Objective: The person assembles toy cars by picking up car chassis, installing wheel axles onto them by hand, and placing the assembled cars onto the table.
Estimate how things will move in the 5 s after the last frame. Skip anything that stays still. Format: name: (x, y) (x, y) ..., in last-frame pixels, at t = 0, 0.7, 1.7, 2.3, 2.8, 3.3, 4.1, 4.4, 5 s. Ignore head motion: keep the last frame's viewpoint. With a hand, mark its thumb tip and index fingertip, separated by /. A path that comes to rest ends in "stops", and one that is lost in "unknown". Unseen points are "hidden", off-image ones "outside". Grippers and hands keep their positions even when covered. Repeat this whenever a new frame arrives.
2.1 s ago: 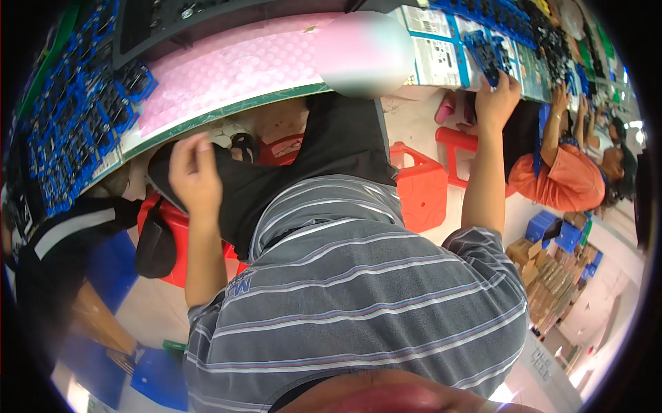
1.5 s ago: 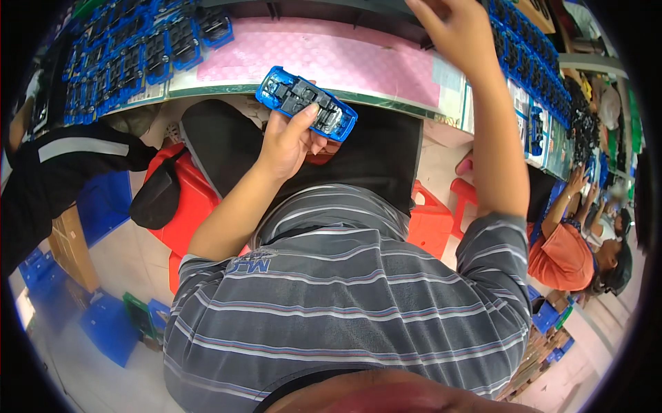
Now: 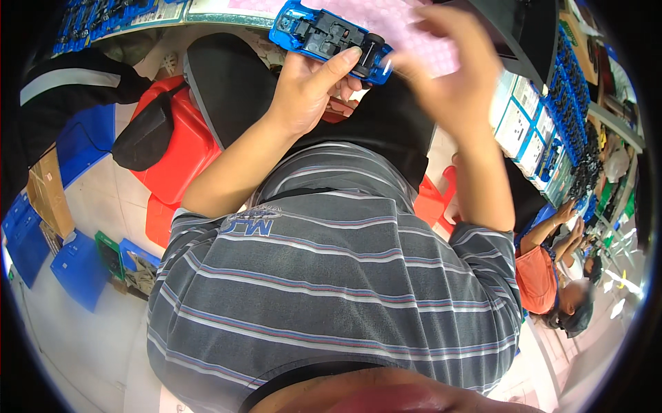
blue toy car chassis: (331, 41) (331, 48) (326, 68) (327, 69) (332, 75) (331, 82) (336, 96) (338, 99) (338, 103)
axle with black wheels: (369, 55) (364, 64) (357, 86) (356, 85) (362, 95) (415, 82) hidden hidden hidden
axle with black wheels: hidden hidden (397, 82) (425, 83) (402, 98) (429, 105) hidden hidden hidden
left hand: (351, 52)/(354, 29) (348, 57)/(348, 29) (348, 80)/(348, 72) (342, 75)/(345, 66) (352, 86)/(353, 71) (349, 89)/(348, 77) (352, 103)/(344, 77) (351, 110)/(351, 97) (353, 107)/(348, 94)
right hand: (398, 48)/(424, 13) outside (367, 88)/(362, 85) (397, 79)/(386, 64) (363, 106)/(370, 74) (430, 73)/(421, 68) (376, 108)/(370, 108) (372, 120)/(370, 118) (370, 115)/(373, 113)

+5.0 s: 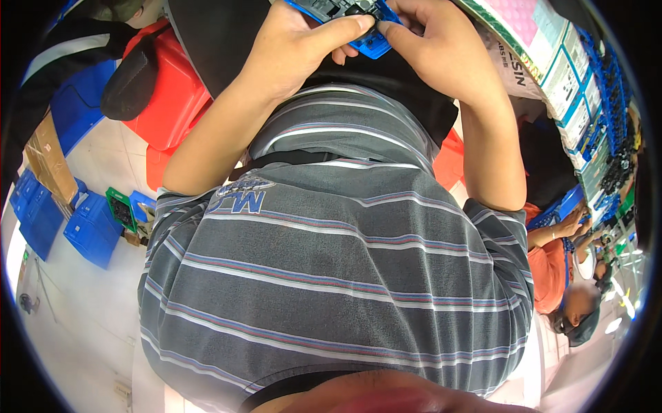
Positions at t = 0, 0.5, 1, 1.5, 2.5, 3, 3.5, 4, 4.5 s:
blue toy car chassis: (343, 13) (348, 18) outside outside outside outside outside outside outside
axle with black wheels: hidden hidden (423, 32) outside outside outside outside outside outside
axle with black wheels: hidden hidden (456, 42) (465, 1) outside outside outside outside outside
left hand: (366, 19)/(358, 4) (362, 23)/(348, 8) outside outside outside outside outside outside outside
right hand: (392, 29)/(396, 29) (387, 31)/(385, 30) (447, 9)/(416, 7) outside (424, 0)/outside unknown

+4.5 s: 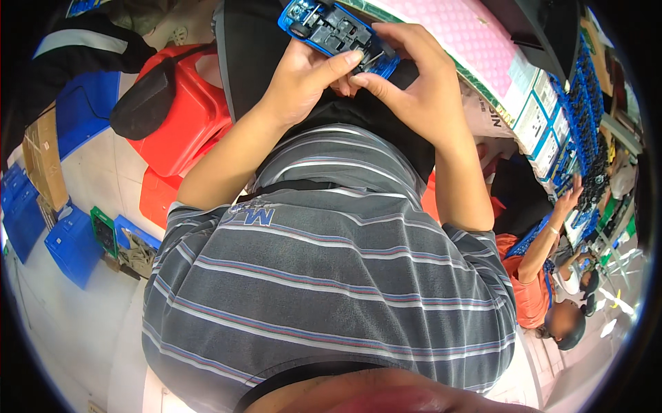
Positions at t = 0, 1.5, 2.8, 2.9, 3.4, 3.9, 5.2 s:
blue toy car chassis: (339, 36) (353, 61) (362, 67) (356, 65) (361, 51) (363, 50) hidden
axle with black wheels: (370, 59) (375, 77) (385, 86) (380, 84) (377, 64) (380, 80) (77, 22)
axle with black wheels: (312, 18) hidden hidden (325, 40) (334, 33) (343, 27) hidden
left hand: (356, 52)/(356, 39) (368, 66)/(364, 53) (376, 74)/(376, 66) (366, 75)/(369, 63) (367, 51)/(370, 45) (377, 59)/(378, 55) unknown
right hand: (365, 79)/(381, 30) (380, 88)/(374, 67) (385, 97)/(384, 66) (383, 95)/(374, 67) (371, 88)/(396, 44) (380, 47)/(411, 11) outside

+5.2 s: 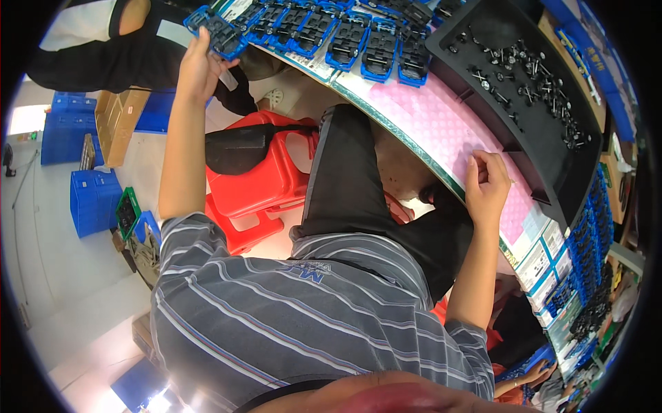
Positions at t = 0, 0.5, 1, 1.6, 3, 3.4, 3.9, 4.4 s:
blue toy car chassis: (216, 34) (213, 9) (232, 13) hidden hidden hidden hidden hidden
blue toy car chassis: hidden hidden hidden (563, 299) (429, 180) (425, 180) (429, 186) (420, 184)
axle with black wheels: hidden hidden hidden hidden hidden (493, 183) (442, 203) (433, 200)
left hand: (204, 29)/(221, 24) outside/(215, 0) (221, 6)/(224, 11) (288, 106)/(288, 99) (433, 186)/(443, 170) (430, 188)/(440, 168) (433, 192)/(442, 180) (425, 193)/(431, 169)
right hand: (475, 161)/(477, 155) (477, 162)/(478, 158) (476, 160)/(478, 158) (553, 278)/(565, 279) (530, 106)/(532, 97) (488, 195)/(500, 190) (475, 209)/(497, 193) (530, 138)/(541, 129)

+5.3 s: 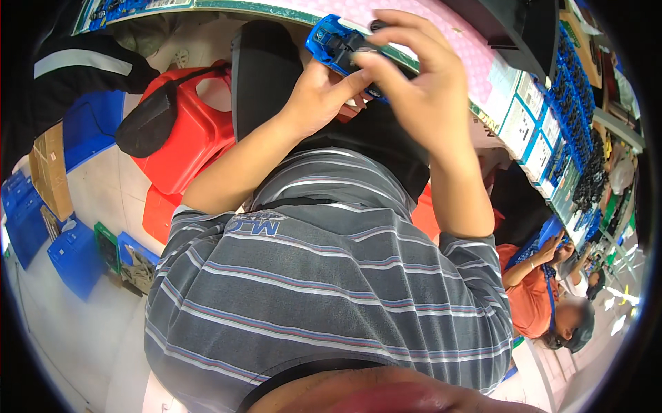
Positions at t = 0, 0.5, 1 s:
blue toy car chassis: (346, 55) (331, 51) (210, 51)
axle with black wheels: (370, 39) (324, 48) (189, 38)
left hand: (371, 72)/(368, 63) (352, 81)/(349, 68) (196, 54)/(200, 30)
right hand: (370, 60)/(388, 29) (317, 59)/(333, 19) (407, 22)/(412, 19)

